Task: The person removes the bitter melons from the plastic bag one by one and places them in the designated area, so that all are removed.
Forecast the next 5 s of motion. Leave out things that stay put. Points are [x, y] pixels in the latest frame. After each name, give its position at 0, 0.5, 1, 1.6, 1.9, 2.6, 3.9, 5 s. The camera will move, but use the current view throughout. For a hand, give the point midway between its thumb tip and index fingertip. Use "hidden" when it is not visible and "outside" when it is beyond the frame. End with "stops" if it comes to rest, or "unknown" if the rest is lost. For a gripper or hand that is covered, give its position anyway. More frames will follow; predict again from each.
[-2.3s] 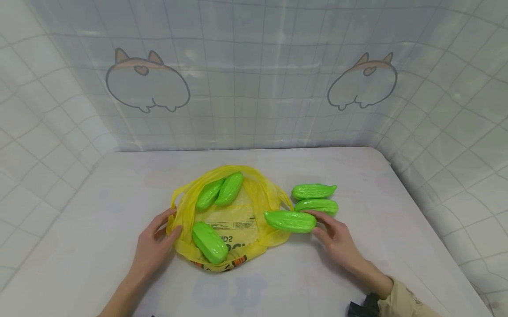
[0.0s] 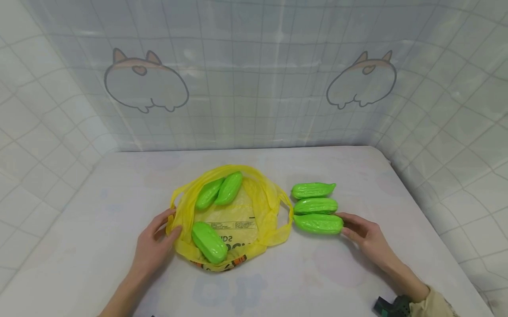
right hand: [334, 224] [331, 225] [331, 225] [333, 223] [338, 219] [322, 223] [244, 246] [213, 253]

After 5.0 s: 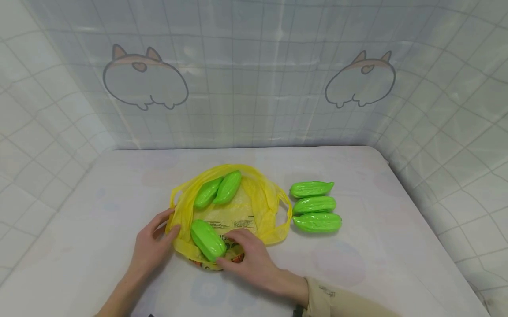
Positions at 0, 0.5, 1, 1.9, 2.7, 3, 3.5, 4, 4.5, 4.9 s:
green bitter melon: [208, 240] [208, 240] [208, 238] [214, 234] [223, 231] [230, 227] [244, 222] [258, 216] [270, 213] [282, 209]
right hand: [212, 252] [204, 252] [205, 250] [215, 242] [227, 238] [236, 233] [252, 227] [267, 222] [283, 217] [295, 213]

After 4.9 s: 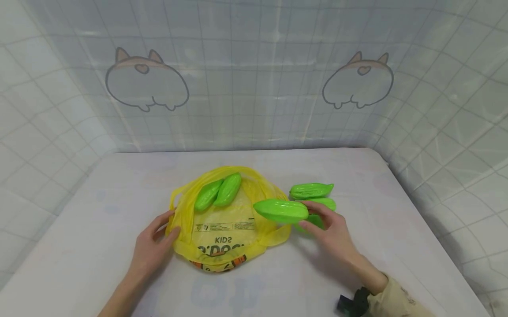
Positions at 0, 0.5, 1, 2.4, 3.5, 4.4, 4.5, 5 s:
green bitter melon: [282, 210] [296, 203] [319, 197] [359, 185] [357, 193] stops
right hand: [294, 215] [309, 208] [334, 200] [375, 189] [373, 192] [370, 195] stops

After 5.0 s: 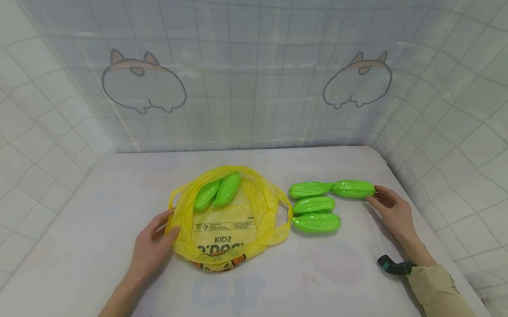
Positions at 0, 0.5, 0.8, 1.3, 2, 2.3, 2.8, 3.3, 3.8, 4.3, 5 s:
right hand: [368, 193] [372, 192] [378, 188] [349, 187] [275, 204] [252, 204] [230, 200] [218, 198] [214, 198] [216, 195] [223, 198]

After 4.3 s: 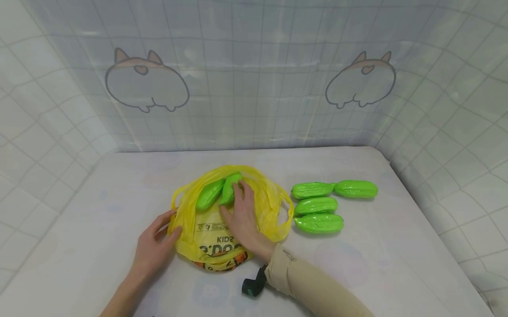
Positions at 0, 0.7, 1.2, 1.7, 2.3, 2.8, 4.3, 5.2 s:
green bitter melon: [229, 189] [231, 190] [231, 191] [232, 194] [233, 199] [235, 202] [261, 202] [280, 201]
right hand: [219, 195] [226, 198] [231, 198] [233, 200] [236, 204] [241, 205] [271, 202] [291, 201]

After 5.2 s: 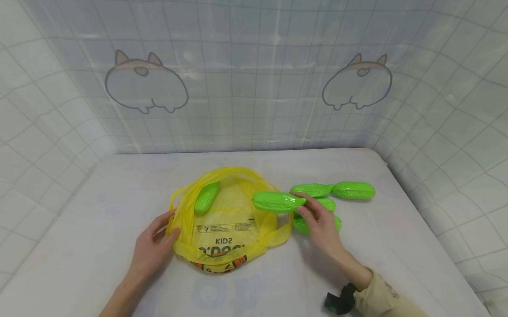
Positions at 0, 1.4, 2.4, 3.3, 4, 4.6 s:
green bitter melon: [278, 202] [337, 195] [359, 198] [360, 204] stops
right hand: [289, 202] [351, 198] [375, 200] [376, 204] stops

